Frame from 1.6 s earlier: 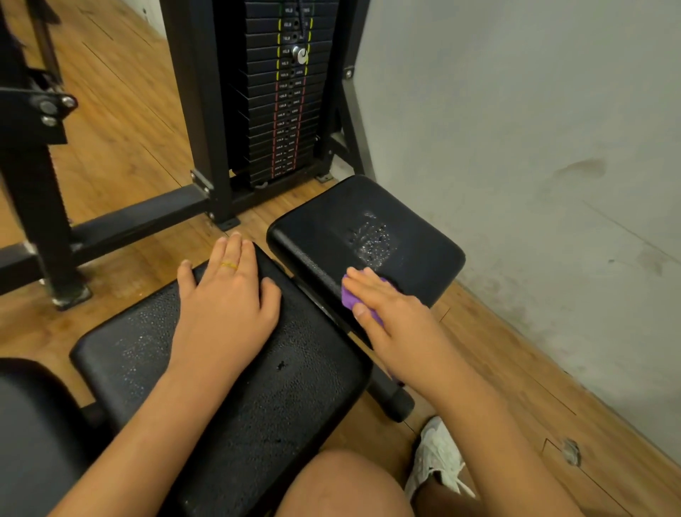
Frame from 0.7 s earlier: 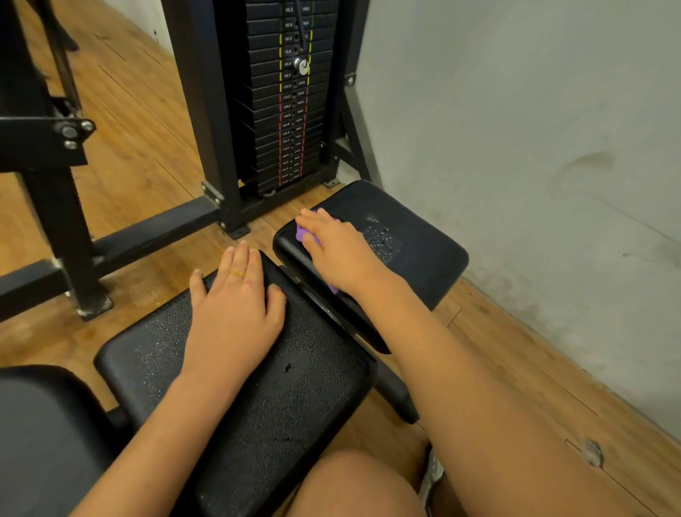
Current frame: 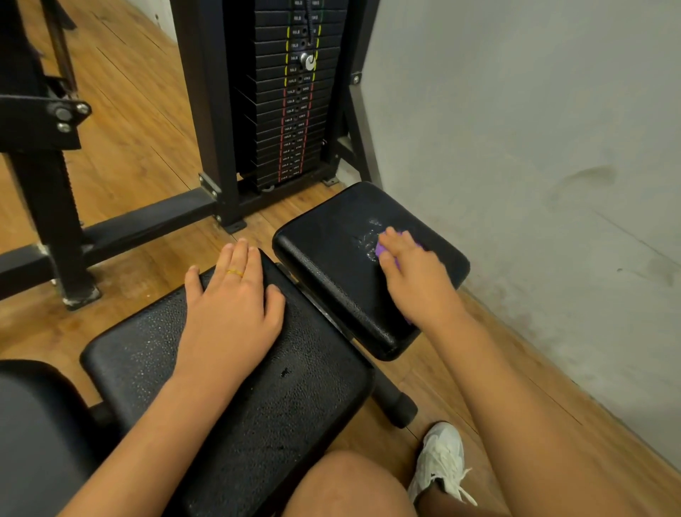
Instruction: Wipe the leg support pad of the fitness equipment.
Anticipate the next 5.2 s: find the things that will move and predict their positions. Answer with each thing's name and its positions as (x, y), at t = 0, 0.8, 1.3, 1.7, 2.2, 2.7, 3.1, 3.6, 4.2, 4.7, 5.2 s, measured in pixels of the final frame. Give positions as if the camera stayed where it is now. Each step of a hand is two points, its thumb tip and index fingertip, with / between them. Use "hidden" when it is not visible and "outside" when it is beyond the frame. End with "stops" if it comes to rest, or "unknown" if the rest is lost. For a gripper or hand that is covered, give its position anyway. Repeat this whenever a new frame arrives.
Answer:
purple and black cleaning cloth: (387, 256) (394, 245) (408, 252) (393, 235) (392, 299) (361, 304) (298, 230) (291, 235) (316, 246) (388, 289) (368, 294)
right hand: (386, 251)/(382, 240) (388, 238)/(382, 218) (397, 246)/(386, 223) (384, 225)/(375, 207) (381, 289)/(371, 262) (356, 306)/(348, 269) (301, 228)/(292, 203) (291, 222)/(283, 205) (316, 234)/(307, 214) (387, 277)/(378, 249) (365, 298)/(357, 262)

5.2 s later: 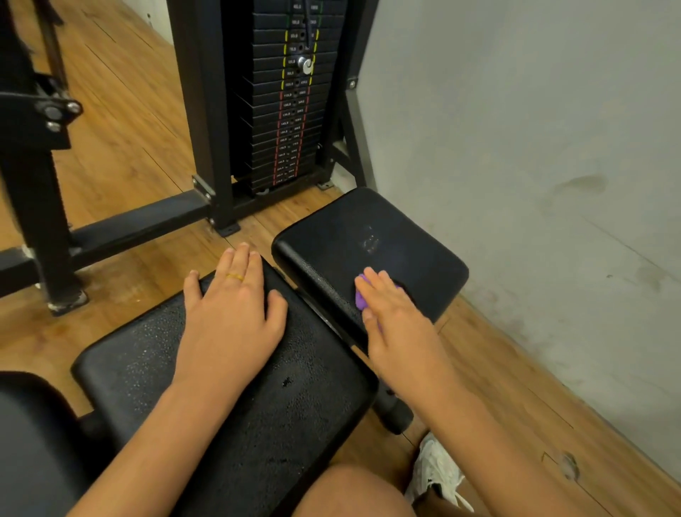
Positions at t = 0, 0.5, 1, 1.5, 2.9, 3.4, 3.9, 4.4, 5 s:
purple and black cleaning cloth: (368, 300) (360, 295) (375, 298) (357, 264) (318, 266) (332, 248) (454, 281) (460, 301) (445, 302)
left hand: (272, 289)/(253, 251) (268, 284)/(251, 251) (271, 282)/(251, 245) (269, 289)/(249, 255) (274, 285)/(256, 251) (271, 293)/(249, 255) (385, 298)/(389, 258) (421, 304)/(422, 270) (418, 306)/(423, 273)
right hand: (366, 304)/(357, 268) (354, 300)/(348, 270) (371, 295)/(360, 259) (349, 253)/(344, 231) (310, 257)/(298, 226) (333, 247)/(330, 220) (462, 269)/(462, 242) (483, 284)/(475, 269) (463, 295)/(471, 280)

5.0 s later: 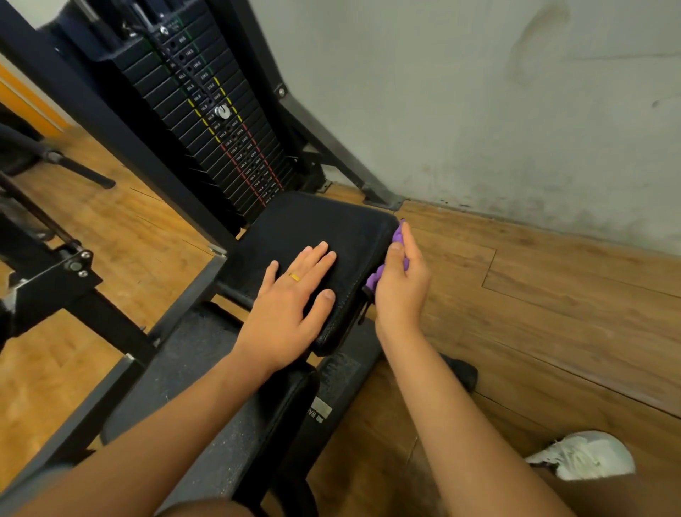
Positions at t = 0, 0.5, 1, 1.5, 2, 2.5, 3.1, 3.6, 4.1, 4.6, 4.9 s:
purple and black cleaning cloth: (387, 261) (378, 268) (358, 308) (332, 353) (383, 243) (369, 261) (339, 304) (328, 313) (385, 250) (425, 241) (401, 224)
left hand: (327, 287)/(334, 250) (323, 286)/(328, 249) (323, 287)/(328, 249) (322, 289)/(327, 252) (324, 287)/(329, 249) (324, 286)/(330, 250) (268, 311)/(275, 274) (275, 306)/(275, 271) (265, 300)/(271, 269) (295, 255)/(278, 228) (294, 251)/(279, 225)
right hand: (399, 246)/(408, 224) (390, 254)/(404, 230) (368, 289)/(382, 261) (340, 334)/(352, 300) (394, 224)/(400, 206) (379, 245)/(392, 220) (347, 291)/(363, 260) (332, 299)/(349, 263) (385, 225)/(388, 196) (402, 220)/(383, 214) (381, 204)/(360, 205)

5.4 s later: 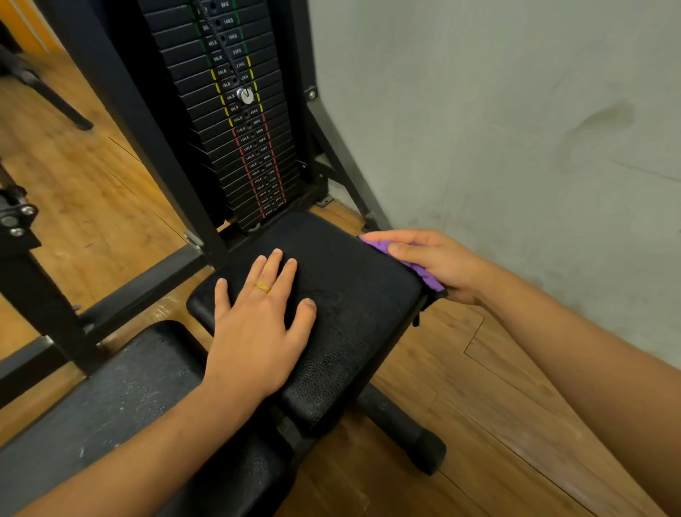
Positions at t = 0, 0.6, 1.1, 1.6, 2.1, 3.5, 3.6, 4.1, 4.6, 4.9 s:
purple and black cleaning cloth: (410, 263) (406, 263) (362, 240) (335, 225) (433, 287) (310, 291) (309, 296) (249, 230) (263, 225) (240, 249)
left hand: (309, 296)/(294, 252) (309, 293)/(292, 250) (305, 291)/(288, 251) (303, 291)/(287, 250) (307, 296)/(291, 255) (322, 299)/(297, 275) (324, 308)/(328, 258) (247, 237)/(263, 204) (272, 217)/(285, 201) (255, 240)/(270, 231)
right hand: (389, 253)/(367, 242) (387, 250)/(365, 239) (344, 228)/(323, 220) (312, 212)/(293, 206) (408, 265)/(383, 254) (366, 252)/(341, 218) (353, 253)/(328, 220) (300, 273)/(296, 238) (292, 276)/(290, 237) (288, 276)/(286, 238)

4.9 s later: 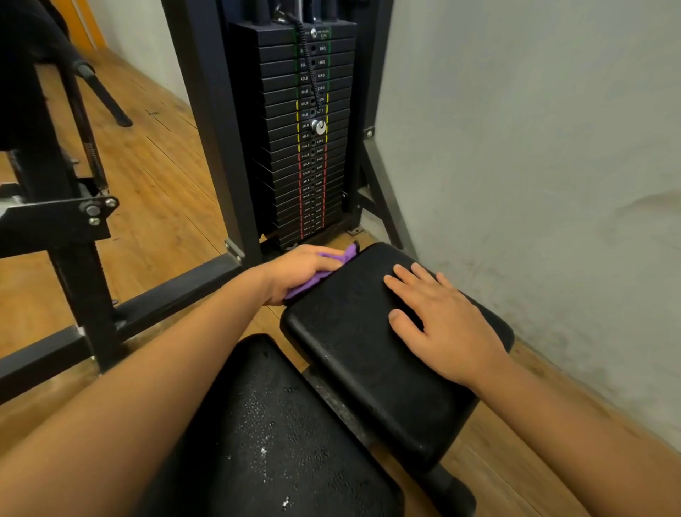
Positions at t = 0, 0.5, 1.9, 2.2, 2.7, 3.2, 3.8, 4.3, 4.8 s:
purple and black cleaning cloth: (323, 271) (344, 257) (300, 285) (321, 263) (288, 296) (197, 354) (151, 388) (183, 356) (205, 342)
left hand: (341, 265)/(352, 257) (371, 244)/(377, 246) (327, 269)/(340, 260) (347, 257)/(356, 253) (320, 278)/(332, 275) (234, 334)/(250, 326) (186, 369)/(212, 365) (210, 355)/(234, 341) (234, 342)/(254, 330)
right hand: (391, 306)/(383, 269) (393, 304)/(385, 268) (391, 302)/(383, 268) (394, 306)/(384, 271) (395, 304)/(386, 272) (269, 421)/(264, 356) (252, 448)/(251, 368) (248, 453)/(246, 372) (256, 448)/(252, 369)

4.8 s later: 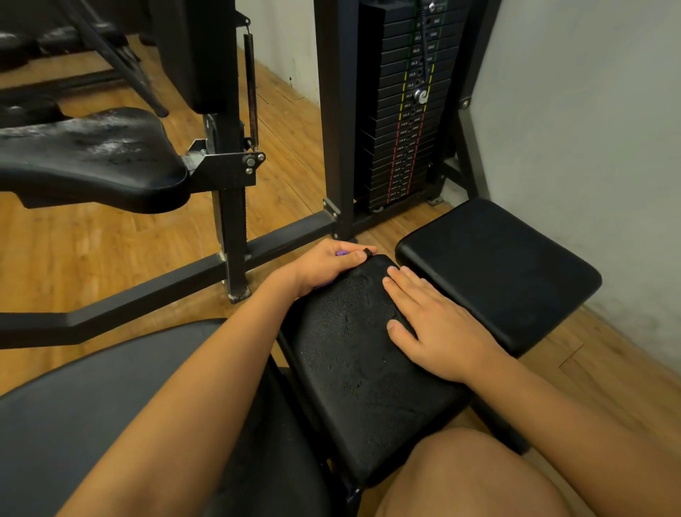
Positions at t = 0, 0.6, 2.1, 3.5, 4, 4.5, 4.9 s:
purple and black cleaning cloth: (340, 256) (324, 270) (145, 327) (64, 360) (86, 347) (45, 355) (20, 375)
left hand: (363, 256)/(374, 253) (355, 260)/(366, 255) (184, 319)/(198, 325) (108, 345)/(129, 353) (125, 332)/(150, 329) (90, 345)/(108, 346) (62, 358)/(90, 352)
right hand: (388, 317)/(383, 270) (384, 318)/(381, 271) (181, 427)/(189, 362) (182, 430)/(193, 363) (184, 427)/(191, 362) (21, 488)/(29, 412) (28, 487)/(37, 413)

